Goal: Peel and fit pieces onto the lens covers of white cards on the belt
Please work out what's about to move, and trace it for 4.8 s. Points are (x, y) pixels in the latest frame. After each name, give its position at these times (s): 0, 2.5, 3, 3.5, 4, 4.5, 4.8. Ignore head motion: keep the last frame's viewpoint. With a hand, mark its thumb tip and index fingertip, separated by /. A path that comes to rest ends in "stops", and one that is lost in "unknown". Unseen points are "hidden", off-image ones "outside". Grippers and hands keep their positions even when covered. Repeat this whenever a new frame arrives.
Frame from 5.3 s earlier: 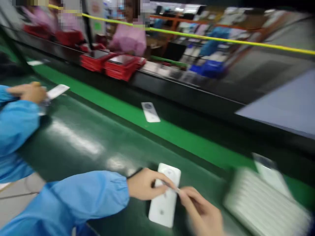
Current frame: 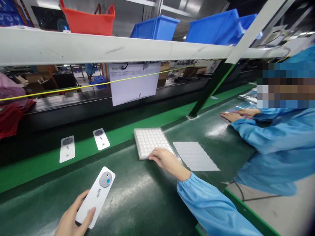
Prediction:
white card with round lens cover: (96, 196) hidden hidden (103, 202) (105, 204) stops
white card with round lens cover: (101, 138) (101, 138) (101, 138) (101, 138) (49, 161) (42, 162) (54, 184)
clear plastic parts tray: (153, 141) (193, 155) hidden hidden hidden (176, 159) (176, 159)
right hand: (150, 156)/(149, 160) (201, 142)/(204, 137) unknown

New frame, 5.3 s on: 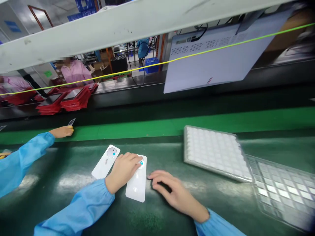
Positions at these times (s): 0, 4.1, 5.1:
white card with round lens cover: (137, 179) (149, 179) (150, 195)
left hand: (139, 165)/(143, 161) (147, 169)/(141, 155) (148, 184)/(151, 185)
right hand: (153, 184)/(152, 187) (160, 171)/(159, 174) (150, 182)/(150, 186)

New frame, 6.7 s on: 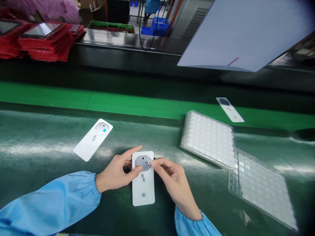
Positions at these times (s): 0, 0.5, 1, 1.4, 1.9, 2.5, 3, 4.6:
white card with round lens cover: (143, 178) (142, 178) (139, 180) (138, 182) (136, 182) (137, 184) (137, 184) (140, 170)
tiny lens cover piece: (150, 163) (150, 164) (145, 166) (144, 167) (143, 171) (145, 171) (146, 168) hidden
left hand: (142, 169)/(142, 146) (141, 168)/(144, 160) (144, 169)/(144, 171) (143, 170)/(144, 172) (143, 169)/(144, 171) (144, 172)/(145, 174) (141, 169)/(146, 170) (144, 162)/(141, 154)
right hand: (151, 162)/(148, 167) (153, 163)/(151, 169) (151, 165)/(145, 169) (147, 169)/(142, 166) (144, 173)/(145, 178) (146, 171)/(145, 175) (148, 168)/(146, 174) outside

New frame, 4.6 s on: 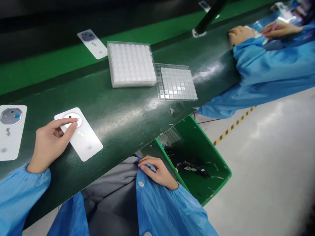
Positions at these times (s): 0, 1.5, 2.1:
white card with round lens cover: (80, 134) (87, 130) (79, 132)
left hand: (76, 125)/(75, 120) (88, 120)/(83, 117) (67, 121)/(66, 115)
right hand: (141, 166)/(138, 167) (148, 202)/(152, 202) (140, 139)/(140, 143)

